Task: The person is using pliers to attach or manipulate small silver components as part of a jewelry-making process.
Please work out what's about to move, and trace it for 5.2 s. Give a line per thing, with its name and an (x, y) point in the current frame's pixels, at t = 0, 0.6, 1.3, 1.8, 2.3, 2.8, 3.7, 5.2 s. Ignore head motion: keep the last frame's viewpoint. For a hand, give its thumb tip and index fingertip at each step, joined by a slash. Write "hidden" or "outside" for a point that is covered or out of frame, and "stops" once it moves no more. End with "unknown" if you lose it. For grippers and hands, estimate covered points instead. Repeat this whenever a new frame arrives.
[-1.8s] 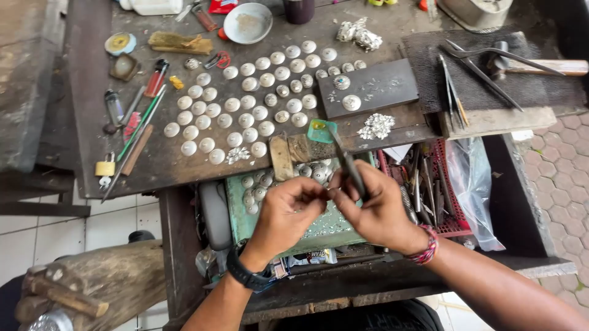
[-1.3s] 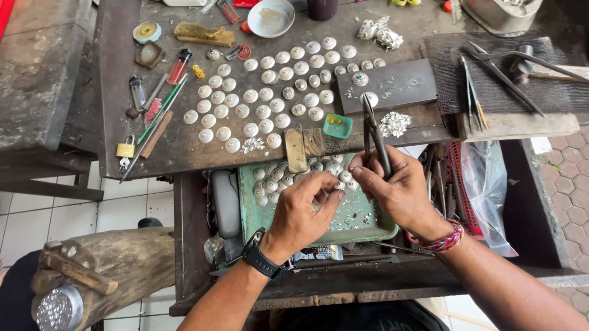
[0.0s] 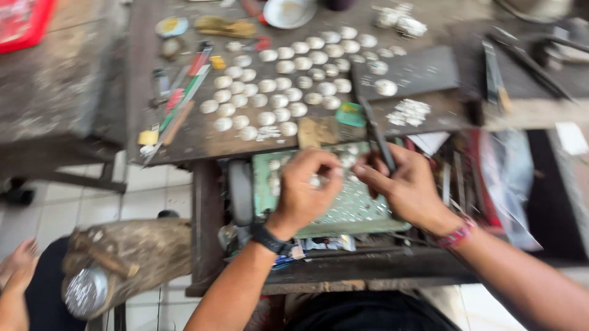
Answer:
dark metal cutting pliers: (379, 143) (367, 205) (364, 189) (358, 180) (357, 170) (375, 170) (380, 153) (336, 172)
tiny silver ornament piece: hidden (391, 142) (363, 106) hidden hidden hidden hidden hidden
tiny silver ornament piece: hidden hidden hidden hidden hidden (349, 166) (360, 165) (297, 144)
left hand: (336, 167)/(339, 170) (386, 134)/(391, 136) (361, 100)/(367, 97) (264, 129)/(266, 122) (269, 142)/(271, 135) (346, 161)/(344, 166) (355, 171)/(359, 168) (294, 146)/(293, 147)
right hand: (353, 168)/(374, 176) (375, 208)/(386, 211) (361, 198)/(379, 199) (343, 188)/(360, 189) (336, 172)/(346, 178) (351, 170)/(368, 174) (364, 153)/(377, 160) (335, 181)/(336, 199)

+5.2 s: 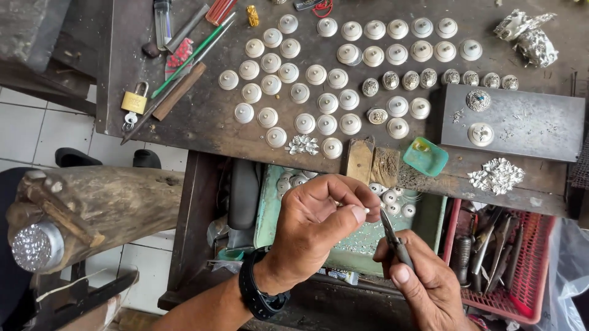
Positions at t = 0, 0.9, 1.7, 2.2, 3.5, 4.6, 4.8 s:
dark metal cutting pliers: (398, 246) (392, 250) (390, 250) (449, 240) (418, 255) (392, 251) (392, 252)
tiny silver ornament piece: (366, 211) (373, 214) (372, 214) (391, 241) (381, 231) (363, 219) (364, 219)
left hand: (361, 211)/(360, 214) (368, 213)/(364, 220) (370, 213)/(363, 220) (386, 244)/(377, 248) (376, 231)/(374, 236) (358, 218)/(354, 224) (360, 218)/(355, 225)
right hand: (399, 269)/(384, 277) (389, 269)/(370, 262) (385, 270)/(379, 264) (419, 247)/(422, 255) (404, 272)/(398, 265) (389, 268)/(390, 275) (390, 268)/(403, 278)

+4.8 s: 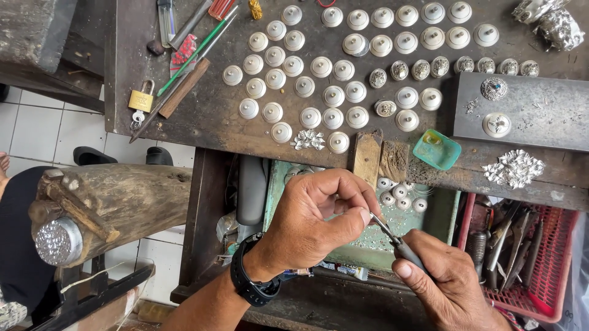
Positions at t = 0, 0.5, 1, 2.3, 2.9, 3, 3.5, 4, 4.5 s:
dark metal cutting pliers: (402, 248) (472, 274) (473, 249) (403, 253) (402, 251) (402, 252) (403, 249) (493, 261) (481, 257)
tiny silver ornament piece: (371, 214) (413, 249) (422, 253) (387, 217) (385, 217) (385, 217) (386, 215) (425, 245) (426, 251)
left hand: (367, 214)/(362, 221) (409, 246)/(402, 250) (418, 253)/(415, 255) (384, 217)/(376, 225) (383, 218)/(376, 226) (382, 218)/(376, 227) (383, 217)/(381, 225) (417, 244)/(418, 247) (422, 249)/(420, 253)
right hand: (400, 265)/(413, 274) (421, 263)/(454, 275) (429, 259)/(456, 276) (402, 276)/(383, 272) (400, 275)/(387, 275) (400, 275)/(389, 277) (401, 273)/(390, 270) (434, 253)/(465, 282) (433, 255)/(461, 275)

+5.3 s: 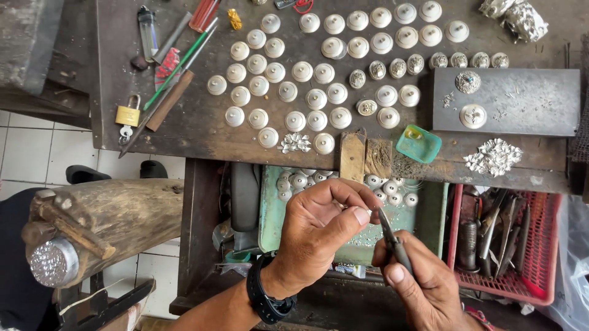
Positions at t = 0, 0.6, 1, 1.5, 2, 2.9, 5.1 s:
dark metal cutting pliers: (395, 245) (388, 243) (388, 243) (463, 234) (471, 260) (587, 166) hidden
tiny silver ornament piece: (369, 212) (367, 209) (367, 208) (397, 232) (406, 239) hidden hidden
left hand: (365, 214)/(365, 219) (366, 210)/(362, 216) (365, 211)/(360, 217) (392, 231)/(397, 238) (400, 237)/(407, 240) (398, 222)/(407, 219) (294, 163)/(299, 162)
right hand: (394, 270)/(383, 276) (384, 266)/(375, 268) (383, 263)/(378, 260) (428, 251)/(440, 267) (425, 253)/(444, 257) (538, 156)/(542, 151) unknown

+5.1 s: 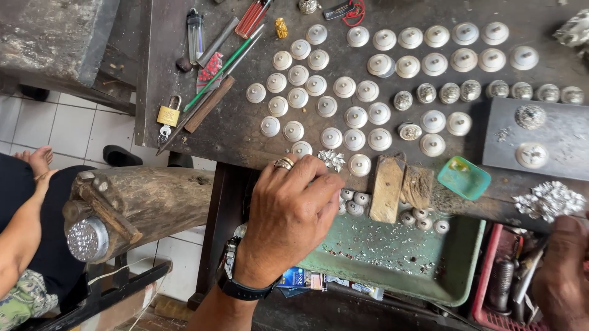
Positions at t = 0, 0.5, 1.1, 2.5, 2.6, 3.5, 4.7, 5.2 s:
dark metal cutting pliers: hidden outside (490, 319) (422, 280) (419, 280) (415, 280) (486, 263) (485, 317)
tiny silver ornament piece: hidden (447, 285) (444, 282) (399, 249) (398, 248) (398, 249) (439, 274) (431, 286)
left hand: (329, 187)/(335, 188) (441, 279)/(436, 274) (439, 277)/(441, 266) (394, 250)/(390, 256) (393, 249)/(388, 256) (393, 251)/(390, 259) (417, 284)/(416, 290) (425, 282)/(426, 287)

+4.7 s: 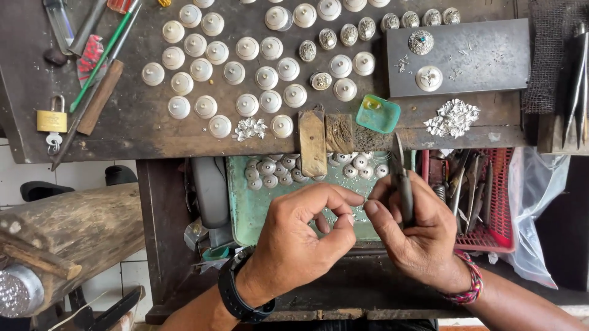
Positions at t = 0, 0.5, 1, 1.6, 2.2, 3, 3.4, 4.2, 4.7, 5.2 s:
dark metal cutting pliers: (402, 182) (409, 230) (350, 219) (352, 219) (384, 216) (415, 213) (381, 219) (350, 221) (353, 222) (429, 222)
tiny silver ornament piece: (364, 204) (361, 219) (315, 194) (312, 194) (325, 201) (369, 222) (343, 210) (316, 195) (316, 196) (359, 213)
left hand: (347, 220)/(344, 225) (355, 216)/(357, 221) (312, 195)/(309, 198) (309, 192)/(305, 197) (322, 200)/(320, 204) (361, 222)/(360, 222) (338, 210)/(335, 217) (316, 198)/(308, 207) (316, 198)/(310, 209) (354, 215)/(353, 218)
right hand: (370, 202)/(397, 224) (365, 225)/(400, 244) (353, 242)/(338, 241) (352, 239)/(342, 240) (364, 235)/(375, 236) (377, 224)/(395, 234) (371, 244)/(374, 253) (353, 246)/(339, 243) (352, 245)/(348, 245) (381, 227)/(408, 244)

